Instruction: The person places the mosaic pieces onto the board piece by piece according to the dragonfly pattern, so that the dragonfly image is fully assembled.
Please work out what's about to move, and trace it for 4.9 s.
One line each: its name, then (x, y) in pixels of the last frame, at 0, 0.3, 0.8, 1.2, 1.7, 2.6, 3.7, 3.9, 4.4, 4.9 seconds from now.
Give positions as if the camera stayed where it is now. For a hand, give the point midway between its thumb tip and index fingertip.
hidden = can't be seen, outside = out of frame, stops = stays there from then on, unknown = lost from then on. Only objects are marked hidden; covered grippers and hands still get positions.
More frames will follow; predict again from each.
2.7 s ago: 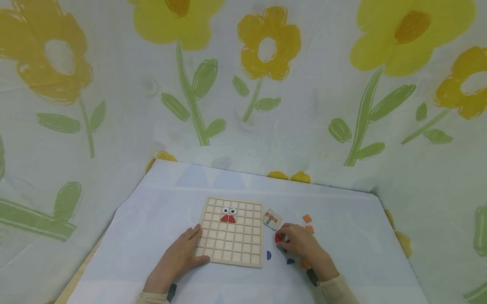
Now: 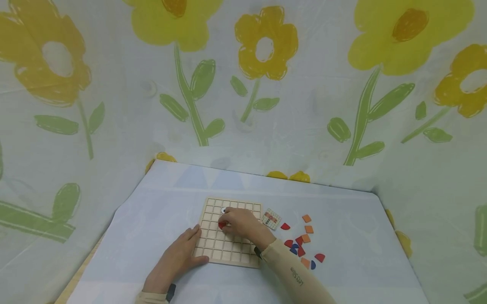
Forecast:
right hand: (218, 229) (218, 229) (219, 229) (220, 227) (245, 217) (287, 228) (280, 235) (280, 235) (279, 236) (275, 233)

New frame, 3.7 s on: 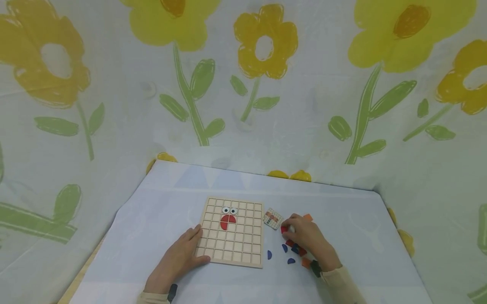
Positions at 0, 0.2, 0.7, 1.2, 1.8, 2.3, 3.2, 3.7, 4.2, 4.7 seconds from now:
red quarter-circle piece: (284, 229) (284, 229) (282, 230) (279, 228) (258, 223) (241, 223) (231, 226) stops
right hand: (281, 234) (281, 235) (280, 235) (276, 232) (254, 226) (239, 226) (228, 228) (227, 229) (228, 229) (240, 226)

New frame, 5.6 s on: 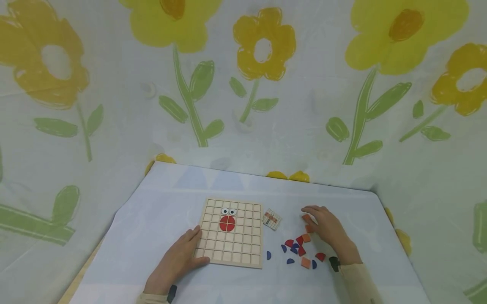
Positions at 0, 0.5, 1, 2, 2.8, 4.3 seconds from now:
orange square piece: (307, 218) (307, 219) (308, 218) (300, 214) (266, 210) (240, 220)
right hand: (302, 218) (307, 225) (307, 224) (299, 218) (265, 214) (238, 224)

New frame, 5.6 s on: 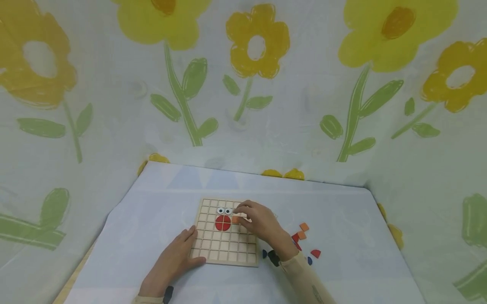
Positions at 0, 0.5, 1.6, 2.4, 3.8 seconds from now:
orange square piece: (304, 226) (304, 226) (304, 226) (305, 227) (276, 217)
right hand: (234, 218) (258, 215) (301, 226) (305, 232) (276, 222)

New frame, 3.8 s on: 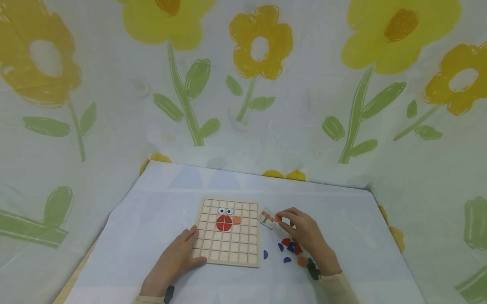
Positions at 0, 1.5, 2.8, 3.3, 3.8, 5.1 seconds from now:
orange square piece: (278, 218) (246, 218) (237, 226) stops
right hand: (277, 222) (244, 223) (234, 233) (234, 233) (233, 232) (293, 224)

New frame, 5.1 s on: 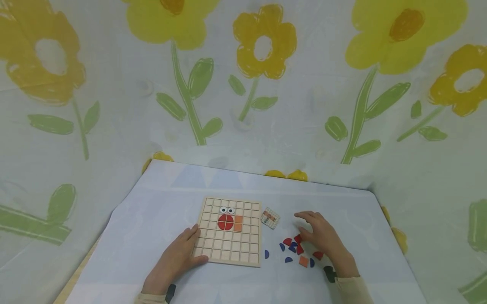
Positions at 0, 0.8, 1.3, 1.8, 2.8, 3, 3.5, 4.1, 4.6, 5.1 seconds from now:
orange square piece: (303, 236) (303, 236) (303, 235) (304, 233) (277, 220) (267, 217) (242, 215) (219, 211) (215, 213) (213, 217)
right hand: (295, 224) (302, 239) (302, 239) (304, 238) (276, 225) (265, 221) (240, 219) (217, 213) (211, 217) (211, 221)

